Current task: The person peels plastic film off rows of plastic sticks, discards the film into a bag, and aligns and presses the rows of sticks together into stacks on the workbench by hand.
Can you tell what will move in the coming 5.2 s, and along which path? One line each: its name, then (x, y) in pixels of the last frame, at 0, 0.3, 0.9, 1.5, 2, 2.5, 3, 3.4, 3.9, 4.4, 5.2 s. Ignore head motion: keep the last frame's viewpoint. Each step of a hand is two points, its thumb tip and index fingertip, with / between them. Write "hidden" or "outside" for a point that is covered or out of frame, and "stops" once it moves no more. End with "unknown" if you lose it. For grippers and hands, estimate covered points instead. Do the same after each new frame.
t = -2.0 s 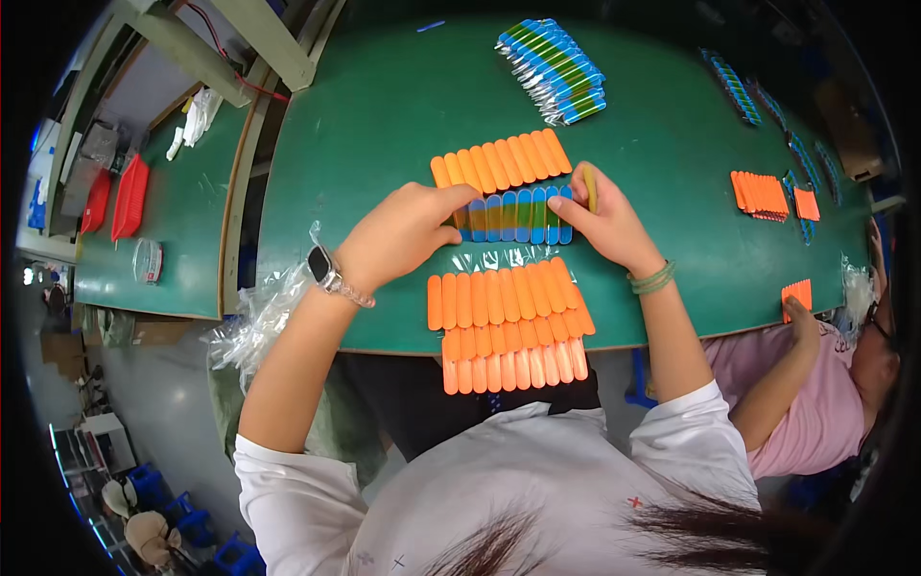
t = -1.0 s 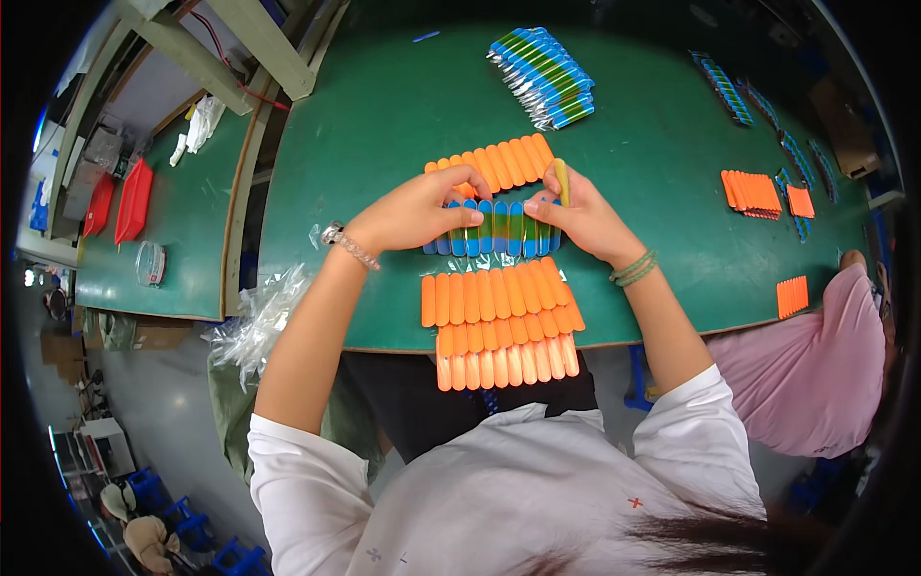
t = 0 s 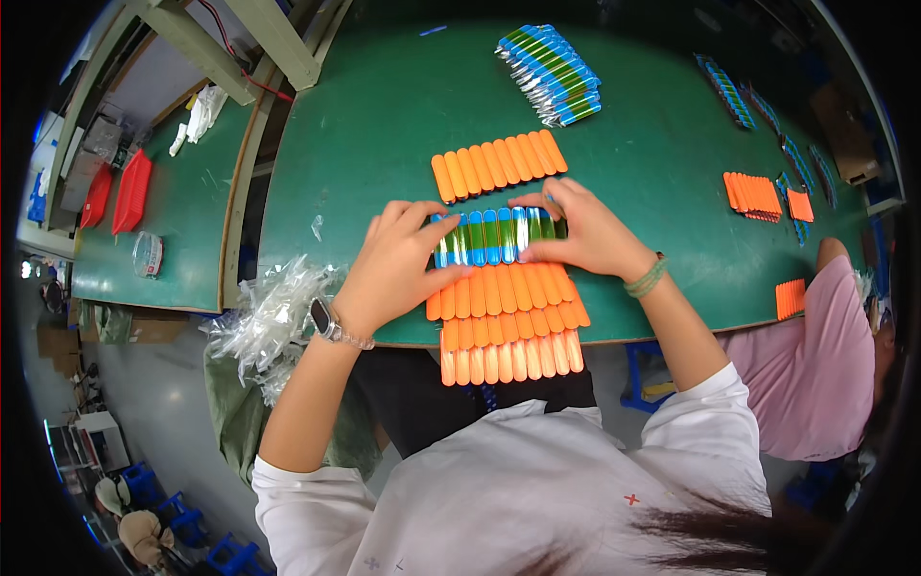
row of orange and blue sticks: (497, 236) (500, 233) (515, 375) (504, 165) stops
row of orange and blue sticks: (501, 289) (501, 289) (501, 289) (501, 289) (501, 289) (501, 289) (501, 289) (501, 289) (528, 236) (543, 232) (528, 241)
single blue stick tool: (560, 200) (559, 248) (637, 390) (577, 118) (597, 173) (582, 232) (587, 232) (591, 233) (571, 198) (570, 199) (578, 202)
clear plastic film strip: (500, 243) (500, 243) (500, 243) (500, 243) (552, 219) (234, 274) hidden hidden hidden hidden hidden
left hand: (461, 271)/(454, 226) (452, 264)/(444, 229) (444, 389)/(440, 376) (448, 153)/(438, 148) (546, 228)/(534, 221) (230, 293)/(229, 282) (302, 344)/(273, 313) (415, 314)/(405, 266) (514, 244)/(543, 183) (526, 260)/(548, 190) (523, 247)/(551, 192)
right hand: (531, 238)/(544, 207) (552, 257)/(543, 222) (593, 375)/(614, 373) (539, 130)/(571, 132) (588, 126)/(569, 154) (565, 251)/(571, 242) (431, 267)/(441, 256) (572, 250)/(586, 244) (539, 235)/(561, 214) (538, 239)/(556, 214) (548, 218)/(562, 216)

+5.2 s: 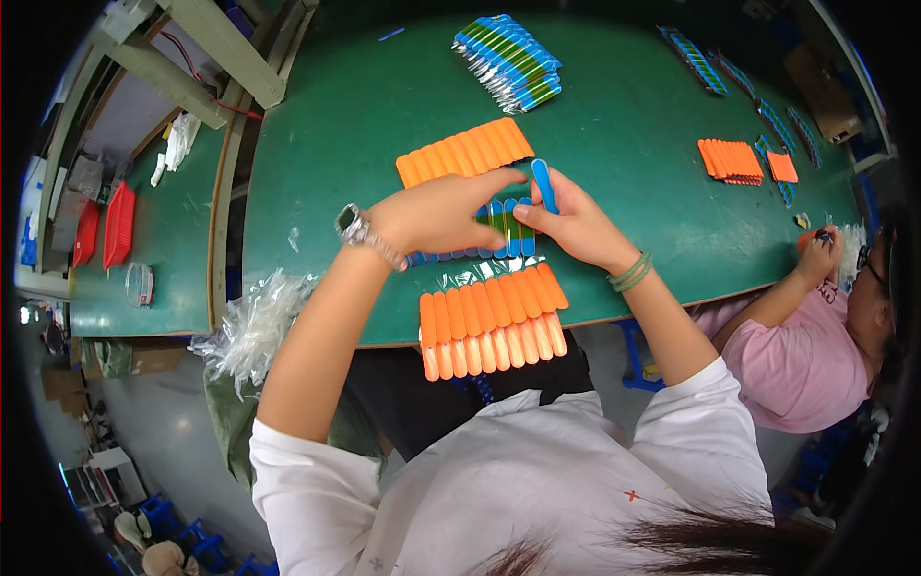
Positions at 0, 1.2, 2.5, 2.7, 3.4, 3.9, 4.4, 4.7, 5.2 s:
row of orange and blue sticks: (497, 230) (464, 236) (464, 146) (462, 157) stops
row of orange and blue sticks: (492, 302) (492, 302) (492, 302) (492, 302) (492, 302) (492, 302) (492, 302) (490, 253) (490, 257)
single blue stick tool: (544, 186) (547, 186) (552, 93) (528, 102) (561, 246) (570, 246) (579, 246) (564, 205) (526, 197)
clear plastic film strip: (482, 269) (482, 269) (482, 269) (482, 269) (359, 278) hidden hidden hidden hidden
left hand: (492, 237)/(515, 179) (423, 231)/(428, 204) (409, 160)/(384, 122) (407, 168)/(389, 132) (319, 279)/(317, 276) (282, 323)/(256, 289) (465, 376)/(432, 288) (459, 251)/(465, 186) (491, 260)/(507, 200)
right hand: (515, 205)/(530, 201) (514, 207)/(533, 201) (513, 114)/(533, 103) (498, 117)/(511, 106) (545, 266)/(545, 259) (422, 301)/(427, 292) (562, 263)/(568, 254) (535, 238)/(556, 230) (504, 243)/(517, 214)

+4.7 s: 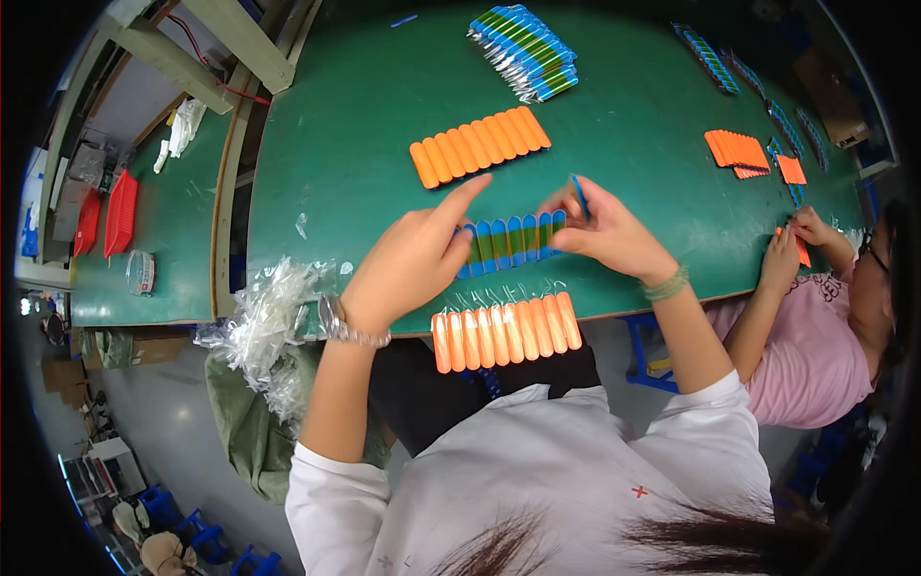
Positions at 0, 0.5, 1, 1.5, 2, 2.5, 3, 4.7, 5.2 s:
row of orange and blue sticks: (507, 243) (505, 249) (516, 244) (507, 247) (519, 243) (500, 253) (501, 251) (524, 403) (474, 142)
single blue stick tool: (580, 197) (541, 189) (547, 201) (550, 192) (572, 203) (569, 196) (573, 195) (633, 397) (551, 98)
left hand: (473, 241)/(481, 176) (506, 251)/(522, 191) (504, 255)/(519, 180) (500, 253)/(520, 179) (500, 261)/(530, 191) (513, 241)/(536, 189) (493, 265)/(516, 218) (468, 426)/(468, 416) (424, 154)/(397, 114)
right hand: (551, 230)/(571, 222) (519, 234)/(531, 206) (516, 249)/(537, 210) (520, 234)/(545, 209) (550, 251)/(566, 209) (541, 231)/(557, 211) (542, 228)/(565, 213) (586, 390)/(614, 385) (520, 107)/(534, 101)

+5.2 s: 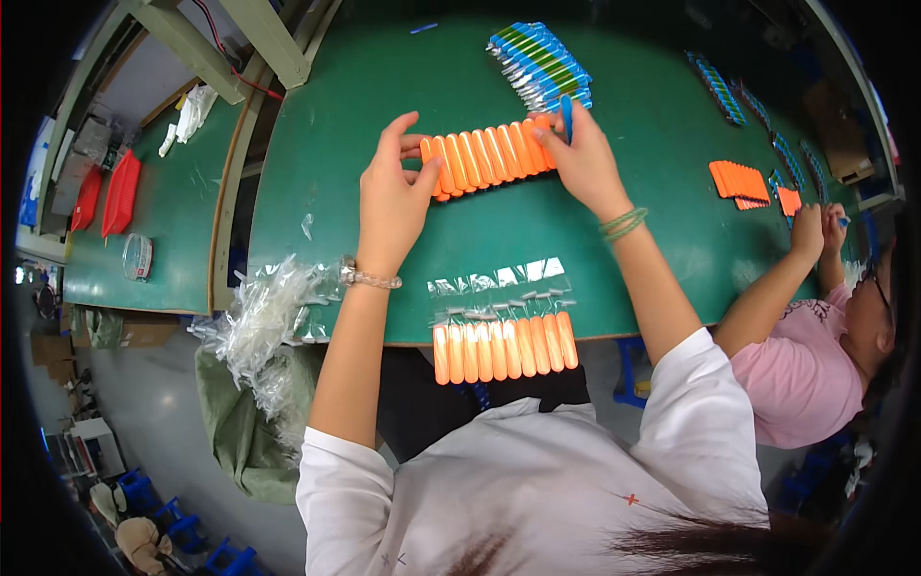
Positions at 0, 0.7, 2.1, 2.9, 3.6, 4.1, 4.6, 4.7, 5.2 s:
row of orange and blue sticks: (504, 348) (504, 348) (504, 348) (513, 304) (513, 302) (524, 299) (517, 301) (513, 303) (507, 305)
single blue stick tool: (567, 118) (564, 211) (590, 289) (567, 250) (578, 253) (583, 252) (579, 252) stops
clear plastic film strip: (497, 276) (551, 269) hidden hidden hidden hidden hidden hidden hidden
left hand: (439, 163)/(415, 120) (534, 281)/(530, 277) (499, 373)/(507, 305) (531, 298)/(549, 250) (493, 312)/(524, 270) (482, 317)/(536, 267) (495, 316)/(531, 268) (495, 319)/(528, 271) (479, 323)/(496, 274)
right hand: (536, 125)/(550, 119) (572, 211)/(567, 222) (579, 293)/(591, 296) (536, 286)/(541, 254) (549, 291)/(565, 272) stops

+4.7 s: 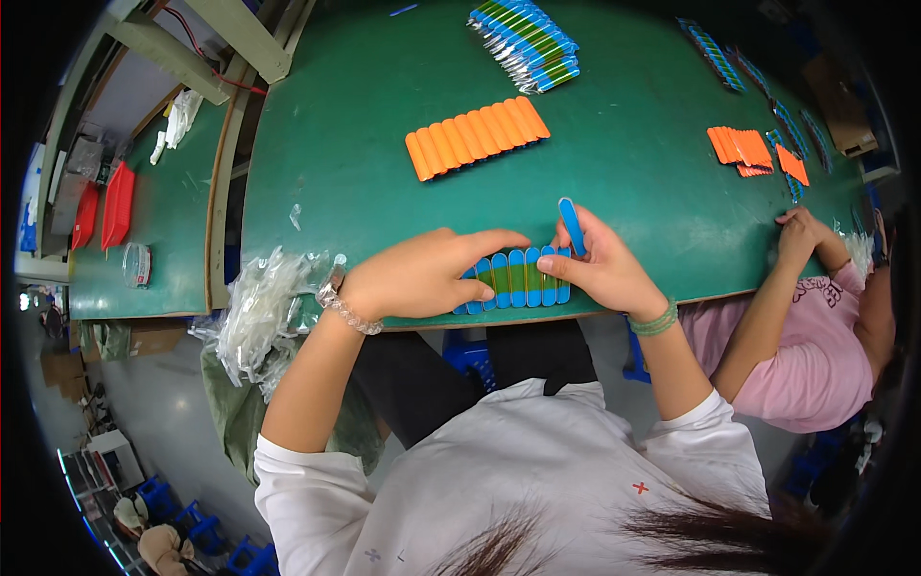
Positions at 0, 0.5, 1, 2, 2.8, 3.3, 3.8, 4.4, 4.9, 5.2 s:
row of orange and blue sticks: (505, 281) (500, 284) (490, 279) (505, 395) (478, 134) (481, 131) (477, 139) stops
single blue stick tool: (571, 228) (571, 231) (560, 264) hidden (541, 89) (537, 98) (541, 111) (578, 99) (596, 68) (558, 46)
clear plastic film strip: (498, 301) (498, 301) (498, 301) (498, 301) (498, 301) (498, 301) (498, 301) (434, 313) (272, 290) hidden
left hand: (489, 299)/(521, 248) (472, 304)/(488, 252) (448, 310)/(445, 260) (445, 411)/(434, 385) (430, 170)/(418, 127) (429, 175)/(425, 114) (436, 191)/(427, 122) (506, 268)/(496, 279) (271, 300)/(244, 272) (272, 322)/(203, 301)
right hand: (538, 262)/(558, 245) (540, 265)/(558, 248) (541, 291)/(540, 245) (569, 398)/(583, 381) (523, 130)/(526, 92) (541, 143)/(527, 95) (538, 163)/(532, 108) (546, 113)/(547, 100) (563, 67)/(575, 67) (532, 66)/(560, 46)

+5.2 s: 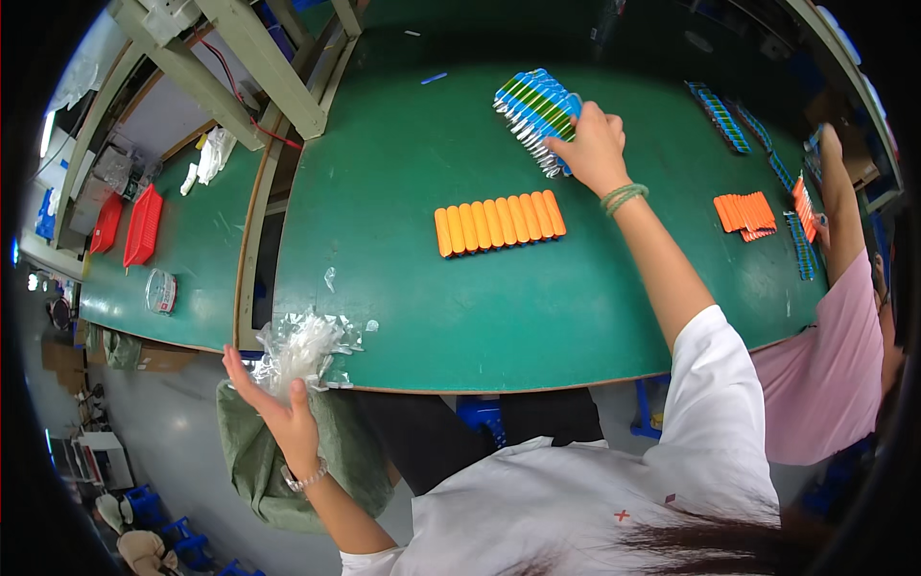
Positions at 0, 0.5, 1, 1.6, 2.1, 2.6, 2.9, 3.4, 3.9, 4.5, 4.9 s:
row of orange and blue sticks: hidden (517, 90) (503, 333) (517, 401) stops
row of orange and blue sticks: hidden (520, 86) (504, 325) (518, 393) (527, 340) (520, 369) (524, 370) (517, 373) (516, 371) (536, 326) (545, 323)
single blue stick tool: (576, 122) (542, 111) (565, 221) (580, 373) (601, 343) (571, 350) (579, 314) hidden hidden (624, 280) (579, 294)
left hand: (304, 376)/(235, 347) (299, 378)/(241, 356) (439, 358)/(450, 329) (466, 413)/(479, 387) (457, 348)/(469, 342) (462, 381)/(471, 364) (464, 377)/(477, 363) (454, 384)/(455, 378) (456, 384)/(458, 374) (513, 310)/(531, 272) (538, 335)/(563, 297)
right hand: (552, 143)/(578, 123) (548, 128)/(546, 113) (580, 334)/(569, 322) (566, 424)/(569, 376) (573, 355)/(568, 328) (569, 382)/(573, 352) (583, 325)/(585, 316) (488, 341)/(493, 339) (525, 339)/(527, 335) (600, 291)/(612, 301) (550, 328)/(576, 308)

